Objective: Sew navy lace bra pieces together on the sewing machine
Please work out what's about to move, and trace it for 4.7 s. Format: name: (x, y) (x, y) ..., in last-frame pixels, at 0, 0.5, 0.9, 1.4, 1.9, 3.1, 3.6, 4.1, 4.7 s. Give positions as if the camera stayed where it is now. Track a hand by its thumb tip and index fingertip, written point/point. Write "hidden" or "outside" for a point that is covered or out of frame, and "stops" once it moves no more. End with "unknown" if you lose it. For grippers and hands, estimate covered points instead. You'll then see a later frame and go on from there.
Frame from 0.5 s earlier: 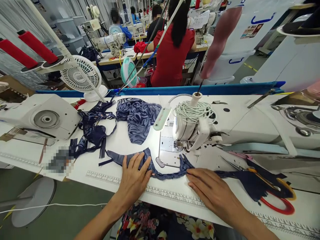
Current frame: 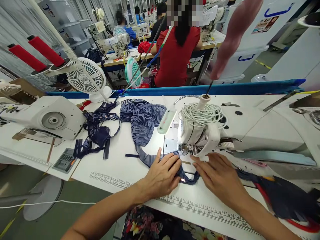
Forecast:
navy bra band piece: (187, 179) (187, 174) (187, 173) (174, 167) (158, 168) (158, 168) (213, 157) (202, 165) (203, 167)
navy lace bra cup: (144, 127) (144, 127) (144, 127) (151, 117) (116, 127) (141, 153) (156, 171) (153, 175) (153, 177)
left hand: (180, 178)/(184, 161) (179, 172)/(184, 158) (180, 172)/(183, 159) (138, 121)/(137, 122) (99, 115)/(99, 120) (142, 124)/(148, 123) (171, 156)/(167, 155) (173, 159)/(170, 160) (173, 159)/(168, 163)
right hand: (198, 164)/(193, 159) (190, 160)/(184, 153) (195, 162)/(188, 162) (189, 171)/(182, 174) (134, 125)/(132, 115) (129, 170)/(128, 174) (186, 172)/(180, 165) (177, 181)/(174, 173) (178, 184)/(174, 175)

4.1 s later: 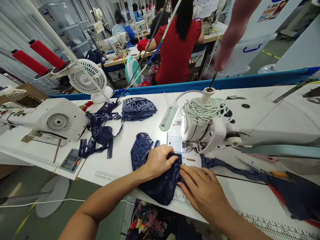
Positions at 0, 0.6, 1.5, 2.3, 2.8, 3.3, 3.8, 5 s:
navy bra band piece: (207, 162) (208, 164) (191, 181) (192, 175) (194, 173) (193, 173) (190, 173) (225, 164)
navy lace bra cup: (158, 173) (158, 174) (153, 158) (155, 153) (154, 153) (154, 153) (157, 150) (159, 143)
left hand: (177, 156)/(173, 157) (177, 157)/(172, 160) (184, 166)/(186, 156) (184, 160)/(186, 155) (184, 159)/(186, 153) (183, 159)/(186, 152) (168, 169)/(176, 168) (180, 157)/(186, 156)
right hand: (182, 179)/(178, 171) (183, 182)/(179, 173) (198, 160)/(188, 152) (199, 159)/(199, 167) (210, 154)/(203, 156) (203, 155)/(199, 157) (196, 178)/(188, 170) (193, 175)/(188, 167)

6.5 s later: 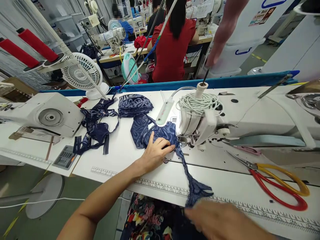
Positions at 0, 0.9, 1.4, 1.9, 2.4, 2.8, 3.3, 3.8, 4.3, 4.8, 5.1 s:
navy bra band piece: (191, 181) (190, 180) (188, 179) (188, 178) (185, 169) (182, 172) (181, 171) (181, 172) (177, 167) (174, 172) (173, 172)
navy lace bra cup: (153, 133) (156, 134) (158, 136) (157, 138) (156, 137) (159, 138) (158, 137) (157, 138) (156, 134) (159, 135) (159, 136)
left hand: (162, 149)/(174, 147) (174, 149)/(178, 149) (173, 154)/(175, 154) (175, 157)/(181, 152) (173, 149)/(178, 147) (172, 152)/(174, 153) (173, 152)/(179, 149) (175, 154)/(182, 150) (173, 146)/(178, 145) (171, 150)/(177, 150) (172, 151)/(180, 150)
right hand: (203, 198)/(184, 188) (198, 165)/(181, 159) (196, 166)/(179, 161) (195, 170)/(179, 164) (197, 165)/(180, 156) (193, 168)/(179, 161) (193, 169)/(180, 162) (195, 169)/(180, 162) (192, 161)/(179, 153) (189, 167)/(178, 160) (191, 166)/(179, 160)

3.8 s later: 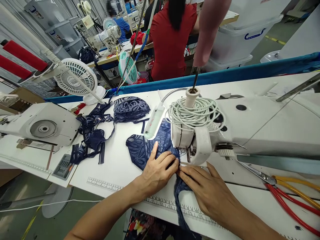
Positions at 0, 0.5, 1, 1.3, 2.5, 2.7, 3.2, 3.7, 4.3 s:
navy bra band piece: (179, 187) (175, 181) (170, 187) (170, 187) (125, 184) (128, 181) (128, 173) (140, 200) (141, 202)
navy lace bra cup: (153, 147) (152, 142) (155, 143) (154, 144) (156, 144) (157, 144) (157, 141) (160, 140) (160, 139)
left hand: (172, 165)/(180, 161) (170, 155)/(176, 153) (167, 161)/(175, 160) (169, 161)/(178, 160) (168, 163)/(175, 161) (167, 160)/(175, 160) (169, 160)/(177, 157) (168, 158)/(175, 158) (170, 162)/(178, 158)
right hand: (195, 184)/(178, 174) (192, 173)/(177, 163) (188, 181)/(176, 172) (190, 180)/(177, 172) (186, 179)/(176, 172) (186, 179)/(177, 172) (184, 177)/(177, 168) (186, 174)/(179, 164) (182, 184)/(177, 170)

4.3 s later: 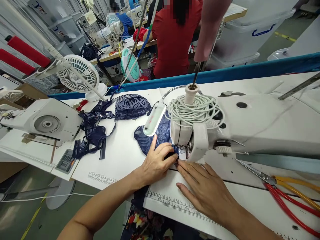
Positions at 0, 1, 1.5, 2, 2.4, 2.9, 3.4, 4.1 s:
navy bra band piece: (140, 196) (172, 202) (137, 134) (131, 132) (131, 130) (132, 129) (132, 128) (130, 130)
navy lace bra cup: (160, 136) (160, 142) (161, 137) (162, 132) (162, 134) (163, 132) (163, 130) (162, 127)
left hand: (169, 159)/(178, 156) (172, 167)/(174, 167) (134, 135)/(144, 125) (171, 151)/(173, 151) (171, 152)/(175, 152) (169, 153)/(175, 154) (170, 150)/(174, 150) (173, 147)/(173, 149)
right hand: (180, 181)/(176, 167) (191, 154)/(176, 151) unknown

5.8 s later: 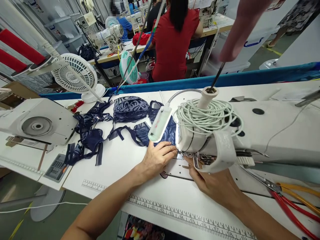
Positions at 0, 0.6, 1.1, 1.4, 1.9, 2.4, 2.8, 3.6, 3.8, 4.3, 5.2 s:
navy bra band piece: (132, 133) (133, 133) (127, 132) (124, 150) (120, 165) (121, 170) (123, 174) (123, 177) (123, 176) (124, 175) (111, 235)
navy lace bra cup: (166, 131) (166, 132) (156, 128) (154, 154) (154, 165) (158, 168) (158, 167) (159, 166) (158, 164) (159, 164) (134, 182)
left hand: (169, 153)/(175, 156) (167, 153)/(175, 155) (162, 147)/(165, 150) (145, 161)/(145, 167) (151, 194)/(153, 192) (157, 194)/(160, 196) (162, 195)/(164, 200) (165, 192)/(165, 197) (166, 191)/(165, 194) (162, 187)/(162, 190) (120, 180)/(119, 175)
right hand: (195, 165)/(186, 160) (208, 162)/(205, 171) (197, 164)/(190, 165) (189, 174)/(181, 171) (163, 188)/(161, 191) (168, 197)/(168, 202) (168, 190)/(173, 199) (168, 190)/(168, 194) (165, 192)/(170, 196) (169, 189)/(167, 187) (131, 189)/(136, 171)

